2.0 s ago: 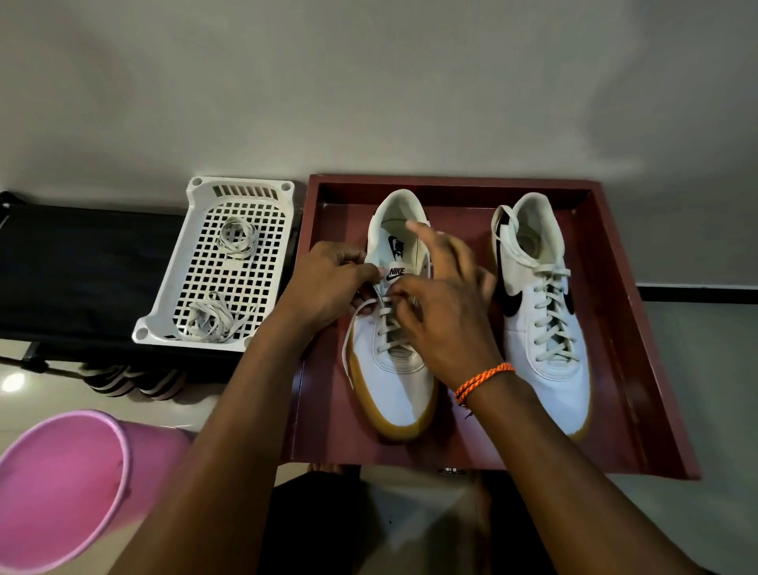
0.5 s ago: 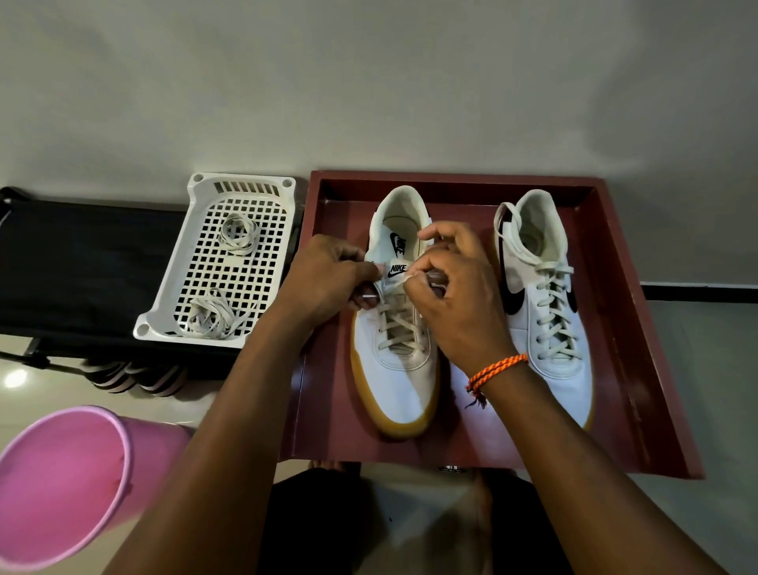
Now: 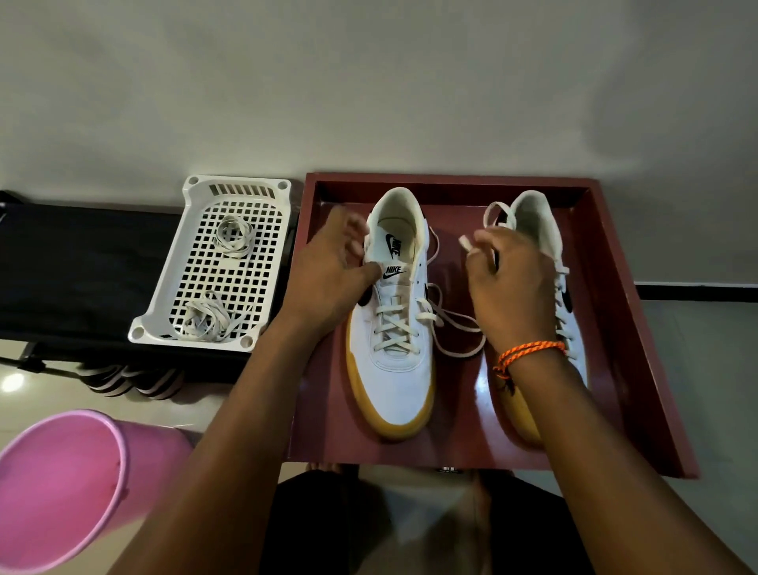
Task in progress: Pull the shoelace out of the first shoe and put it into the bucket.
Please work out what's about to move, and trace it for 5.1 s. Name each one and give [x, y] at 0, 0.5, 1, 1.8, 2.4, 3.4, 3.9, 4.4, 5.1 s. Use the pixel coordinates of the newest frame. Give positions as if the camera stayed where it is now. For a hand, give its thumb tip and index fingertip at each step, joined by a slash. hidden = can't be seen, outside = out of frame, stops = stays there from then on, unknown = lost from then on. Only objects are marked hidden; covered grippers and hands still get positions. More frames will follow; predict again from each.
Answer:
white shoelace: [417, 318] [400, 327] [396, 304] [400, 328] [405, 326] [401, 305] [401, 304] [395, 307] [387, 319]
left hand: [380, 266]/[371, 240] [411, 307]/[419, 306] [372, 246]/[383, 246] [412, 292]/[419, 299] [406, 294]/[417, 293] [379, 268]/[410, 256] [372, 255]/[405, 239] [366, 233]/[382, 243] [329, 225]/[348, 238]
right hand: [483, 244]/[477, 234] [405, 309]/[410, 250] [411, 309]/[417, 250] stops

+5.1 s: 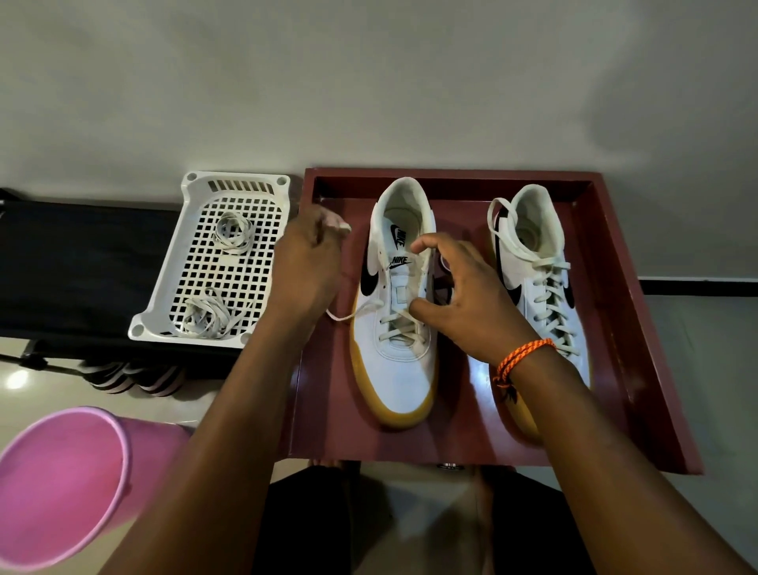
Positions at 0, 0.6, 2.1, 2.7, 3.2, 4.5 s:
white shoelace: [386, 315] [399, 319] [380, 314] [394, 315] [402, 312] [391, 310]
left hand: [327, 221]/[347, 234] [410, 271]/[371, 247] [383, 260]/[376, 230] [382, 263]/[381, 242] [385, 263]/[394, 261] [381, 264]/[392, 267]
right hand: [412, 304]/[415, 248] [407, 280]/[438, 219] [392, 289]/[381, 289] [421, 262]/[428, 297] [436, 253]/[437, 258] [406, 280]/[400, 288]

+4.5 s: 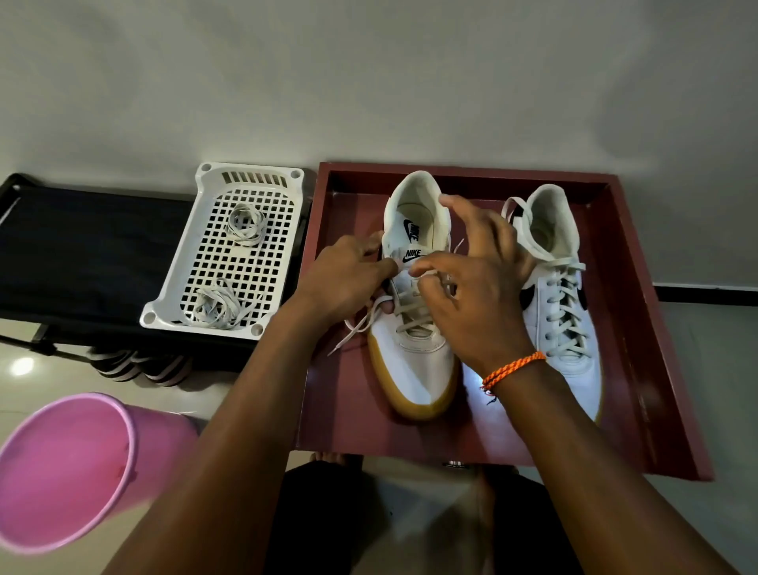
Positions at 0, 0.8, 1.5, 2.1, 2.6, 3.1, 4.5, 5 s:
white shoelace: [405, 305] [394, 303] [408, 308] [410, 308] [401, 309] [402, 311] [439, 305] [408, 310]
left hand: [395, 259]/[407, 262] [396, 259]/[407, 265] [400, 259]/[412, 261] [398, 261]/[410, 263] [398, 260]/[409, 264] [399, 261]/[408, 268] [406, 271]/[423, 265] [418, 289]/[421, 297]
right hand: [422, 275]/[415, 283] [405, 300]/[409, 310] [424, 280]/[430, 291] [428, 274]/[433, 286] [412, 294]/[412, 307] [411, 294]/[406, 299] [470, 263]/[450, 221] [412, 312]/[423, 233]

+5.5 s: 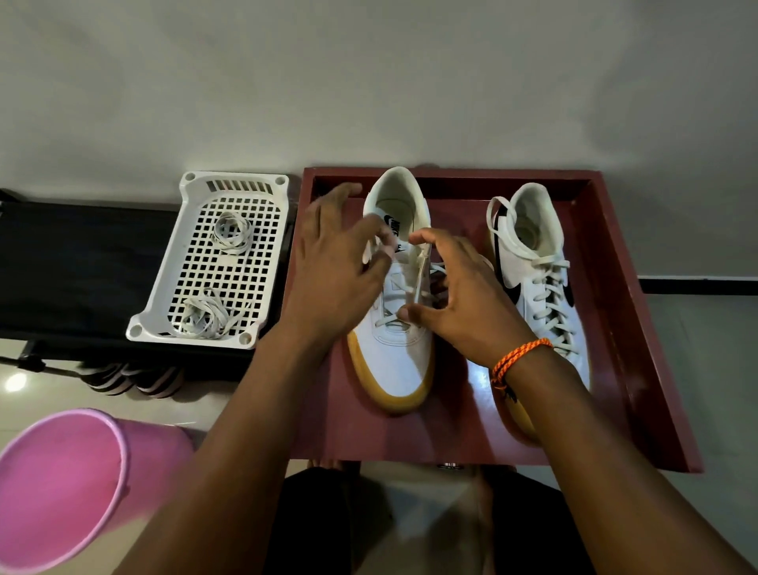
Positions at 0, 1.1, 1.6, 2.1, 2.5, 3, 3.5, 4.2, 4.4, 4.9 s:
left hand: [386, 252]/[393, 246] [388, 249]/[392, 263] [402, 282]/[411, 285] [401, 278]/[415, 277] [373, 242]/[386, 248] [404, 280]/[410, 282] [403, 290]/[416, 282] [403, 290]/[411, 286] [387, 263]/[393, 265] [396, 275]/[402, 282]

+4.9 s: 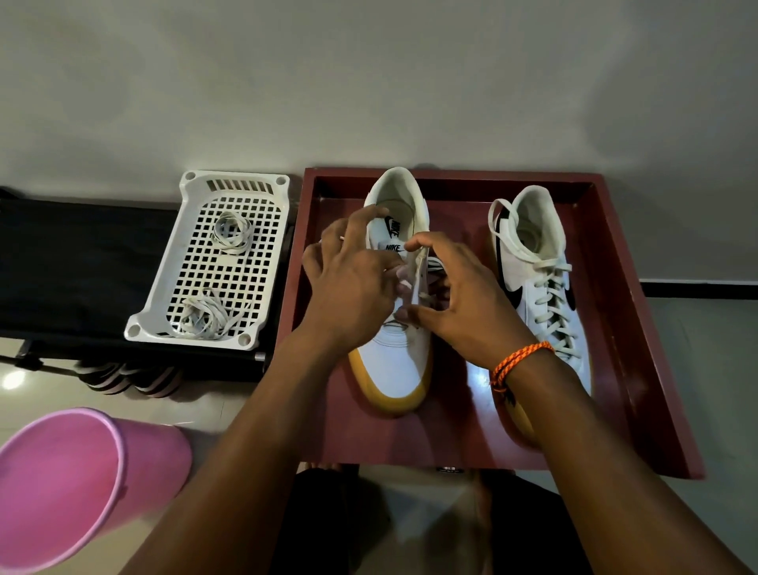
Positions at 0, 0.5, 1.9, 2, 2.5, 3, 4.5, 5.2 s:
left hand: [396, 276]/[402, 284] [402, 289]/[410, 289] [348, 242]/[335, 199] [358, 247]/[360, 199] [405, 313]/[415, 308] [394, 279]/[399, 269] [400, 279]/[420, 277] [404, 288]/[419, 280]
right hand: [397, 315]/[405, 243] [399, 313]/[407, 242] [420, 273]/[439, 209] [430, 294]/[434, 249] [405, 324]/[399, 248] [403, 323]/[422, 268] stops

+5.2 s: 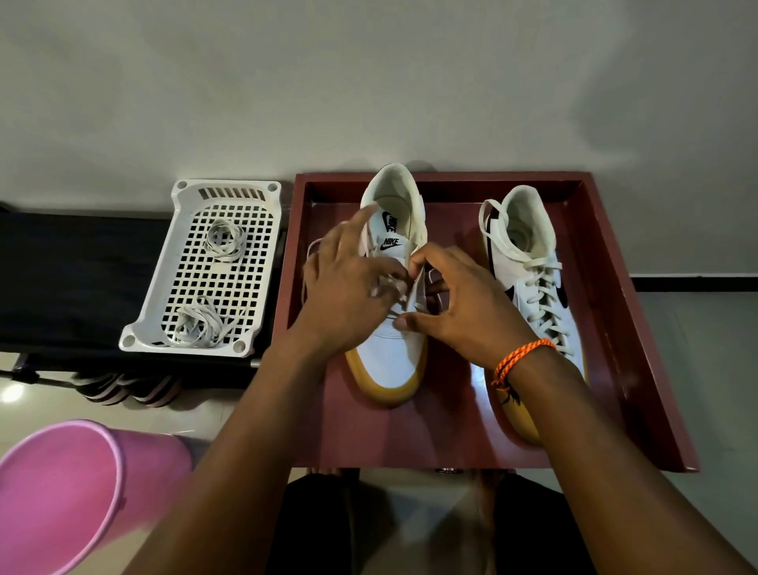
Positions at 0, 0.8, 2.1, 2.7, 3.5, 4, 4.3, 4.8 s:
white shoelace: [397, 300] [393, 304] [390, 294] [383, 297] [391, 298] [385, 298] [385, 298] [377, 294]
left hand: [396, 291]/[411, 283] [398, 293]/[406, 297] [389, 265]/[399, 252] [385, 266]/[388, 264] [391, 273]/[406, 266] [388, 265]/[387, 272] [375, 270]/[379, 281] [369, 266]/[378, 283]

